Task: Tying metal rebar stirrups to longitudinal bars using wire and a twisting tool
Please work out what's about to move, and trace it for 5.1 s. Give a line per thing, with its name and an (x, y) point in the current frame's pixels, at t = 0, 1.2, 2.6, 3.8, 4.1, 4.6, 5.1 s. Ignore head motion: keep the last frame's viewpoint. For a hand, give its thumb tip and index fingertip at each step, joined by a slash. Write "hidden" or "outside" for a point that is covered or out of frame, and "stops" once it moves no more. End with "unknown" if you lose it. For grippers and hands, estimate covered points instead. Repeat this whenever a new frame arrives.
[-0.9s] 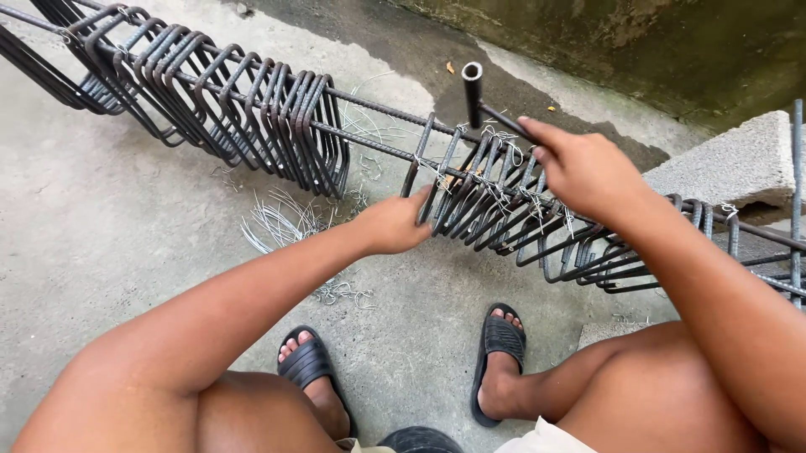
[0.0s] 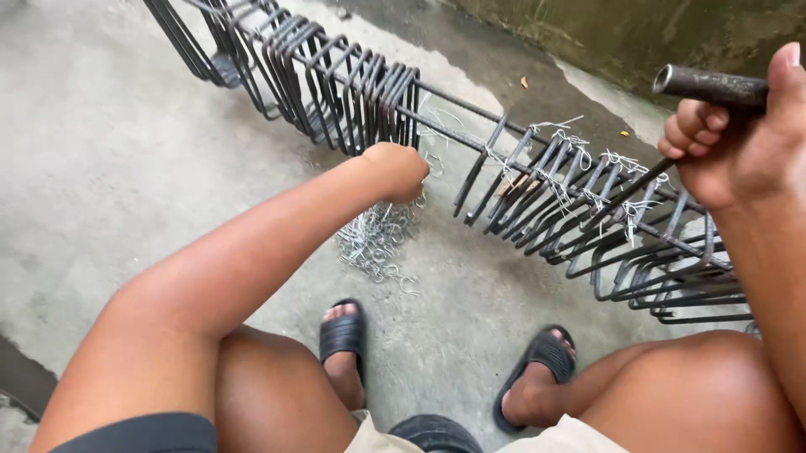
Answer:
T-handled metal wire twisting tool: (724, 91) (717, 128) (531, 133) (696, 24) outside outside hidden
short piece of silver tie wire: hidden (332, 189) hidden outside outside outside hidden
left hand: (402, 182)/(396, 184) (332, 191)/(329, 199) (388, 197)/(385, 201) outside unknown
right hand: outside/(735, 121) (736, 123)/(735, 135) (531, 138)/(544, 157) (676, 32)/(652, 36) outside outside unknown

